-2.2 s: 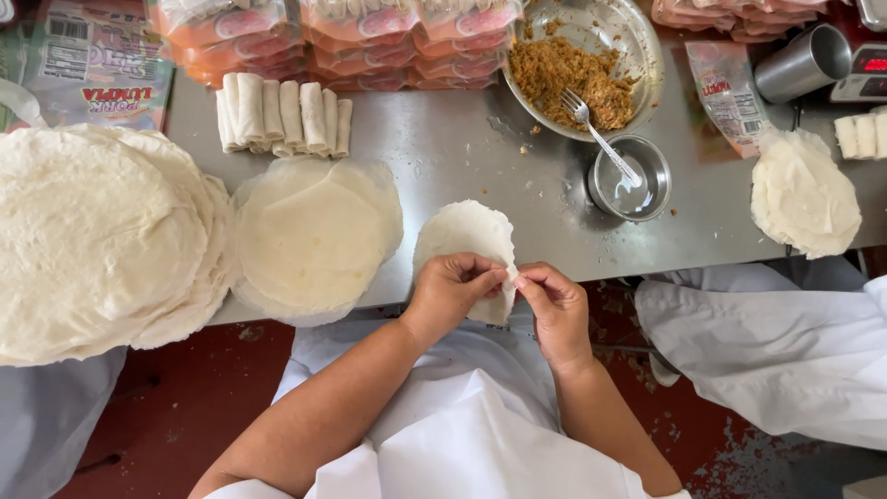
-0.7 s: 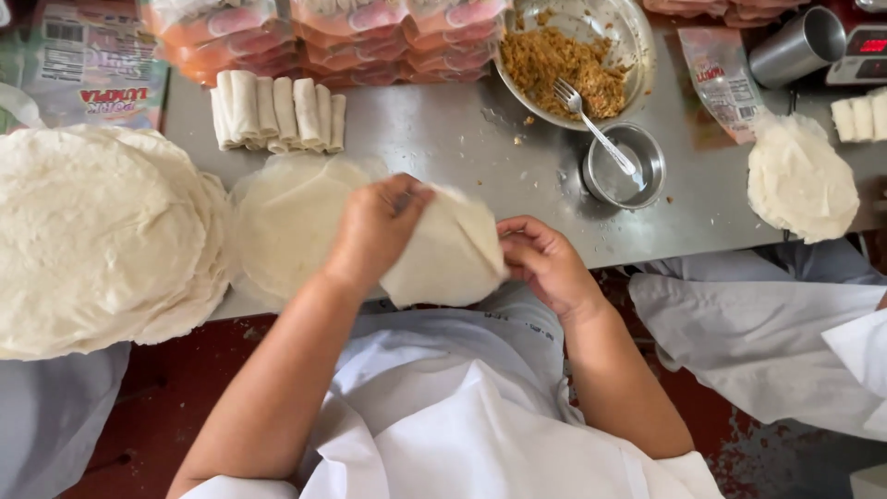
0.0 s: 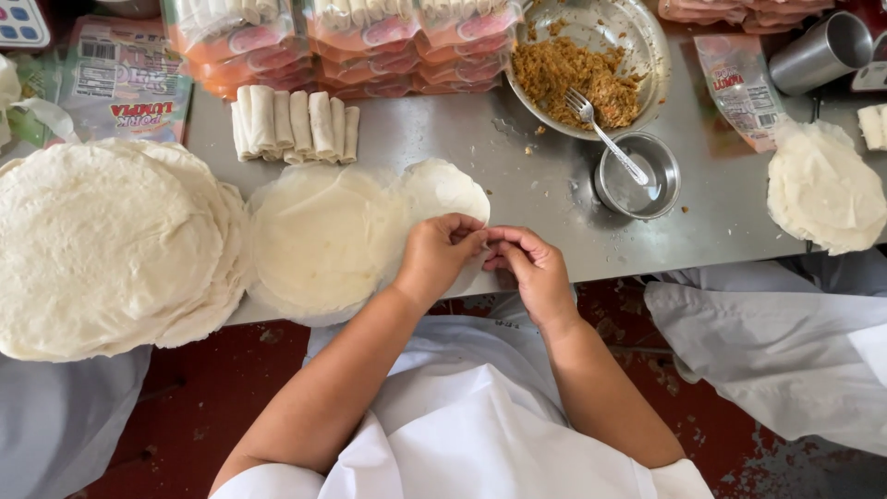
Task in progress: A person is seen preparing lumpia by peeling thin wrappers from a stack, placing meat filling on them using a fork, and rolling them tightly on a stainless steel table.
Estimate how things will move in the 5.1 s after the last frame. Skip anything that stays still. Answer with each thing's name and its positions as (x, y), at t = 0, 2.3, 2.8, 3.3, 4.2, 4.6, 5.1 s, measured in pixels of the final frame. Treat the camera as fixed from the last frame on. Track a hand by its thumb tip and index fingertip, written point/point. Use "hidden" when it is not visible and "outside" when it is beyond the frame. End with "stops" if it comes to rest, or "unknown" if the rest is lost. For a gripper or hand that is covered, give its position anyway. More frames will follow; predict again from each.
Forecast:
thin round lumpia wrapper: (443, 215) (441, 234) (446, 221) (454, 231) (460, 236) (460, 233) (453, 236)
right hand: (503, 242)/(490, 228) (498, 248)/(499, 237) (501, 255)/(503, 243) (503, 268)/(504, 265) (503, 277)/(517, 269) (510, 280)/(515, 268) (501, 276)/(501, 267)

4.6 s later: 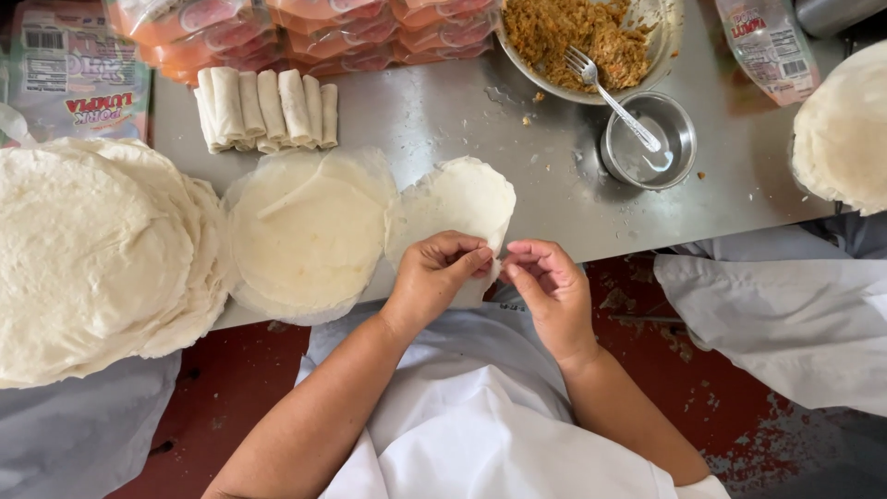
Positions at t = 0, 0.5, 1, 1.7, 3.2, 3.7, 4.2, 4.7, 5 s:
thin round lumpia wrapper: (453, 216) (445, 220) (463, 218) (449, 213) (466, 221) (470, 220) (466, 224) (474, 235) (483, 251)
left hand: (486, 251)/(489, 249) (498, 259)/(487, 249) (440, 198)/(431, 182) (453, 278)/(451, 276) (496, 274)/(499, 266) (506, 274)/(505, 269) (483, 259)/(485, 259) (473, 243)/(481, 242) (475, 255)/(477, 236)
right hand: (509, 265)/(515, 251) (499, 261)/(499, 251) (516, 244)/(517, 227) (514, 269)/(505, 249) (517, 272)/(514, 269) (521, 274)/(517, 278) (523, 268)/(522, 274) (529, 274)/(530, 263) (537, 261)/(526, 246)

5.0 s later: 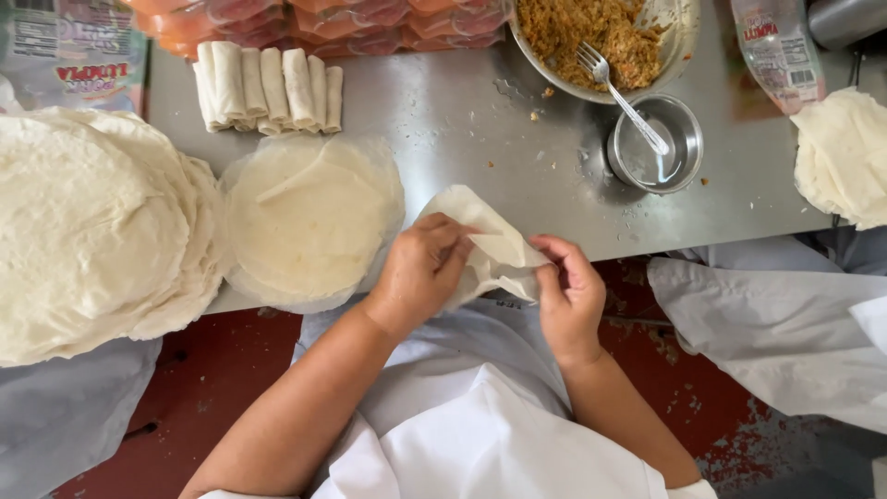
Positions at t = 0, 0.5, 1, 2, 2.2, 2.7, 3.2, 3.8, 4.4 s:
thin round lumpia wrapper: (488, 247) (482, 251) (436, 265) (506, 205) (401, 192) (264, 241) (273, 232) stops
thin round lumpia wrapper: hidden hidden hidden (226, 141) (255, 235) hidden hidden hidden hidden
left hand: (480, 250)/(482, 231) (457, 267)/(482, 236) (404, 255)/(413, 228) (247, 164)/(251, 150) (237, 199)/(238, 170) (129, 276)/(86, 242) outside outside outside
right hand: (541, 259)/(531, 243) (503, 266)/(520, 221) (470, 266)/(447, 243) (529, 173)/(530, 159) (448, 158)/(445, 129) (273, 213)/(245, 178) (120, 316)/(53, 265) (90, 293)/outside (28, 237)/(109, 240)

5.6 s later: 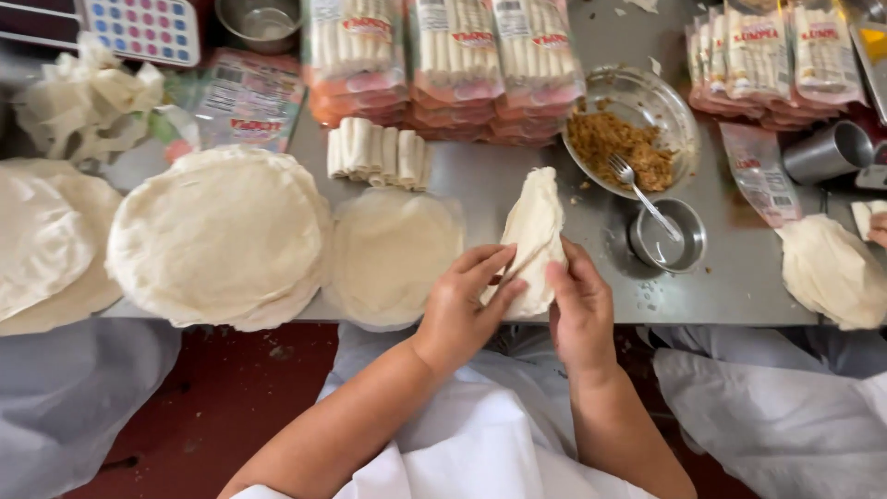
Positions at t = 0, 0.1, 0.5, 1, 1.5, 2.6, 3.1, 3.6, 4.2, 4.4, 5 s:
bunch of lumpia wrappers: (532, 238) (537, 252) (550, 255) (579, 271) (547, 262) (524, 267) (543, 270) (571, 302) (575, 335) (571, 339) (565, 262)
bunch of lumpia wrappers: hidden hidden (490, 237) (358, 216) (242, 226) stops
left hand: (525, 288)/(513, 250) (524, 286)/(514, 253) (459, 236)/(468, 241) (283, 223)/(287, 199) (318, 232)/(256, 176) (481, 261)/(477, 259) (507, 278)/(508, 222) (574, 271)/(578, 254) (581, 335)/(591, 331) (596, 321)/(602, 309) (524, 255)/(541, 253)
right hand: (552, 258)/(540, 237) (546, 275)/(545, 245) (580, 277)/(575, 256) (652, 290)/(641, 267) (587, 274)/(581, 252) (600, 280)/(583, 257) (576, 306)/(577, 302) (641, 257)/(655, 247) (612, 321)/(585, 286) (626, 296)/(597, 309) (584, 315)/(565, 274)

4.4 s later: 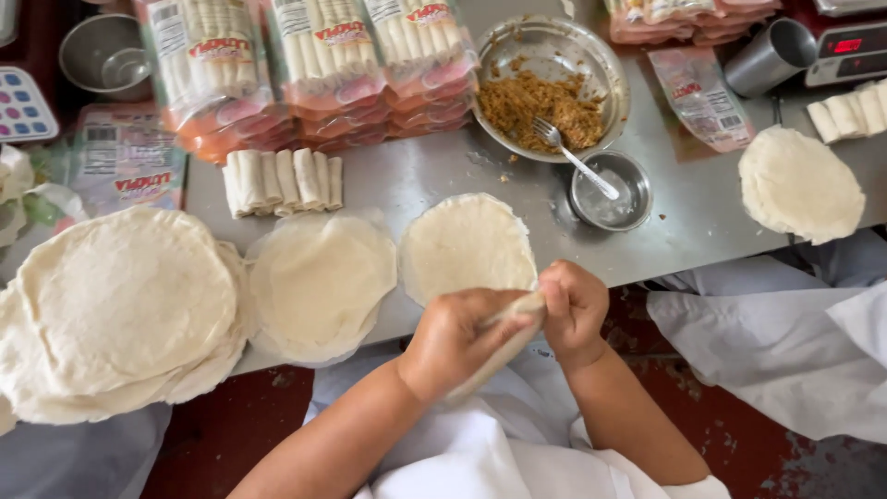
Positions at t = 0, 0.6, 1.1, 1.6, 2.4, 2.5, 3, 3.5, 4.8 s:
bunch of lumpia wrappers: (499, 344) (474, 264) (471, 267) (470, 279) (482, 277) (480, 274) (478, 280) (481, 282) outside
left hand: (523, 318)/(530, 301) (427, 267)/(449, 259) (400, 278)/(397, 266) (421, 251)/(421, 243) (499, 299)/(478, 253) (523, 327)/(503, 289) (499, 302)/(501, 303) (494, 300)/(481, 263) outside
right hand: (553, 282)/(535, 297) (512, 312)/(487, 271) (522, 236)/(513, 238) (522, 275)/(511, 263) (542, 290)/(526, 290) (550, 286)/(524, 286) (526, 300)/(530, 285) (510, 309)/(504, 299) (384, 247)/(377, 219)

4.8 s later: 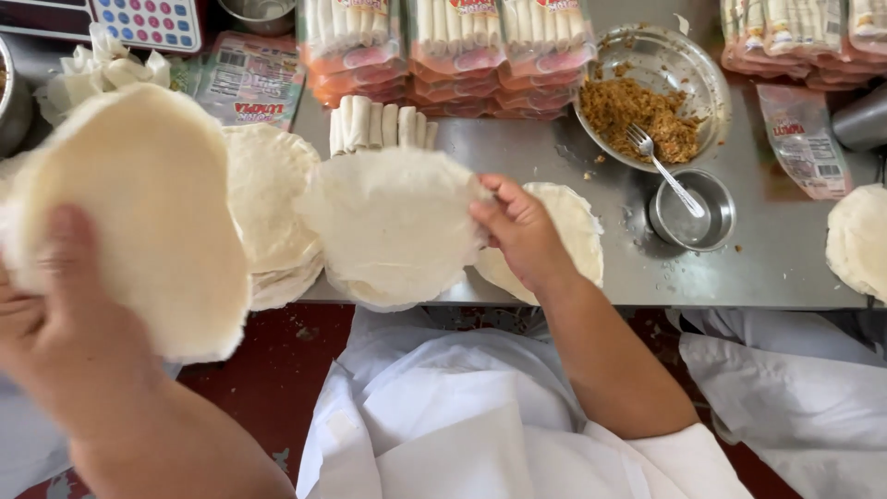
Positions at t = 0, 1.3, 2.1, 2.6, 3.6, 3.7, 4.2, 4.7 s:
bunch of lumpia wrappers: (136, 222) (497, 246) (449, 211) (187, 188) (481, 254) (481, 262) (487, 278) (529, 249)
thin round lumpia wrapper: (392, 225) (394, 233) (565, 260) (495, 247) (388, 229) stops
left hand: (79, 205)/(96, 211) (542, 273)/(524, 268) (381, 192)/(382, 200) (109, 185)/(105, 174) (494, 248)/(491, 247) (506, 256)/(490, 234) (463, 228)/(464, 228) (212, 127)/(198, 110)
right hand: (478, 207)/(476, 180) (555, 273)/(546, 279) (615, 235)/(613, 245) (521, 225)/(507, 213) (512, 259)/(525, 220) (511, 264)/(505, 228) (556, 249)/(545, 268) (594, 232)/(578, 240)

